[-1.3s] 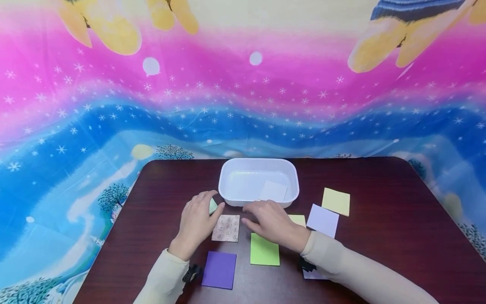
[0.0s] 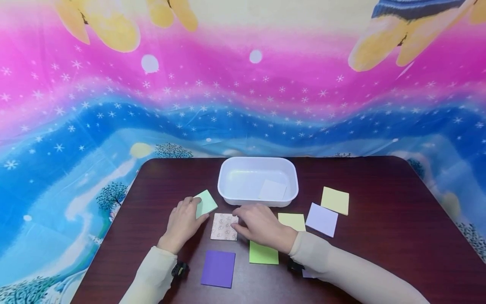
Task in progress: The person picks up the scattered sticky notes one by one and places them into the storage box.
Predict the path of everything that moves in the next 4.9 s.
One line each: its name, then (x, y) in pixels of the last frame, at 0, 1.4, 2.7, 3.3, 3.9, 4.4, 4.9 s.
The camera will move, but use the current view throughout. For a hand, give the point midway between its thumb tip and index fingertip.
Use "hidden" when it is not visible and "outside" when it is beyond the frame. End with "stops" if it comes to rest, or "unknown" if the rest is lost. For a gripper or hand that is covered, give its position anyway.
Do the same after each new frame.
mint green sticky note pad: (204, 203) (202, 202) (200, 196) (198, 196) (196, 194) (194, 192) (193, 188)
left hand: (205, 207) (204, 209) (195, 205) (189, 203) (187, 200) (186, 197) (183, 194)
right hand: (235, 222) (235, 222) (226, 220) (226, 220) (224, 219) (219, 215) (220, 212)

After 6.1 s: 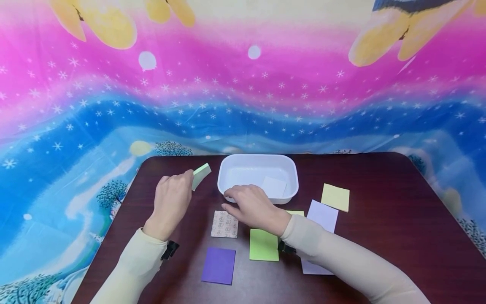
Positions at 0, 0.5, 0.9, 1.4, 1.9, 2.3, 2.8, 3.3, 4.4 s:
mint green sticky note pad: (199, 176) (207, 173) (211, 172) (216, 172) (221, 172) (224, 172) (227, 172) (231, 174) (241, 179)
left hand: (188, 181) (196, 178) (201, 177) (205, 177) (212, 175) (214, 176) (219, 175) (223, 177) (233, 181)
right hand: (226, 202) (228, 199) (234, 196) (238, 194) (240, 193) (243, 191) (245, 190) (247, 189) (252, 189)

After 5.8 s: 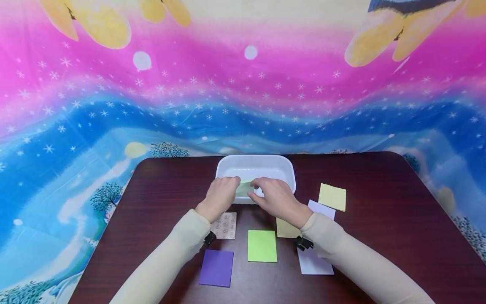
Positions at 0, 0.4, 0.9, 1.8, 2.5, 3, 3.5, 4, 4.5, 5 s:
left hand: (237, 187) (235, 186) (238, 180) (243, 179) (243, 177) (243, 178) (242, 181) (243, 183) (244, 186) (247, 189)
right hand: (252, 191) (253, 190) (253, 188) (253, 188) (255, 187) (255, 188) (256, 189) (258, 190) (260, 192) (262, 195)

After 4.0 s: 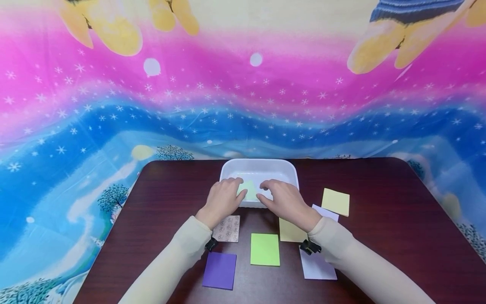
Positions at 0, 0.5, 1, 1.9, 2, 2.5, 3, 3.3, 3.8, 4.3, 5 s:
left hand: (246, 186) (248, 189) (251, 192) (257, 197) (258, 197) (262, 200) (266, 200) (269, 201) (274, 202) (277, 204) (285, 206)
right hand: (261, 193) (264, 195) (265, 198) (272, 202) (273, 203) (279, 203) (287, 201) (291, 199) (299, 196) (307, 195) (319, 196)

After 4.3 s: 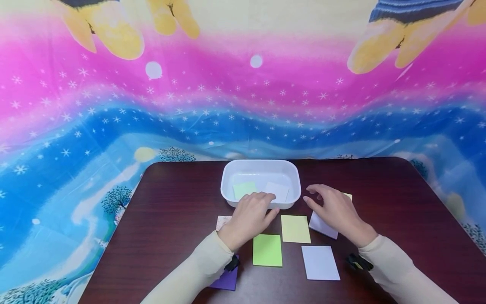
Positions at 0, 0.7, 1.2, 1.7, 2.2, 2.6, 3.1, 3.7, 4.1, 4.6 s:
left hand: (279, 204) (287, 207) (293, 211) (301, 216) (305, 219) (306, 222) (312, 223) stops
right hand: (309, 195) (321, 197) (324, 195) (331, 195) (337, 194) (339, 196) (342, 199) (345, 200) (345, 199) (346, 193)

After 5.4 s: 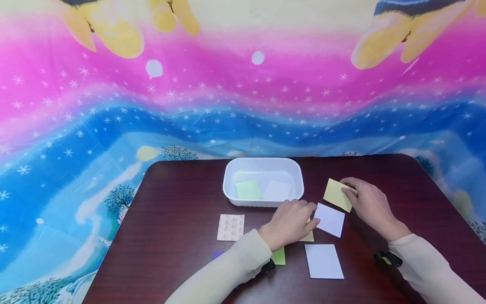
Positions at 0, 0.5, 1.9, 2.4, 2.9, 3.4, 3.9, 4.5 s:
pale yellow sticky note pad: (339, 195) (340, 192) (332, 190) (329, 189) (325, 189) (321, 189) (318, 190) (314, 189)
left hand: (318, 217) (319, 213) (312, 204) (309, 200) (307, 199) (305, 197) (301, 195) (298, 193)
right hand: (346, 187) (347, 185) (338, 182) (335, 182) (331, 181) (327, 182) (324, 184) (319, 183)

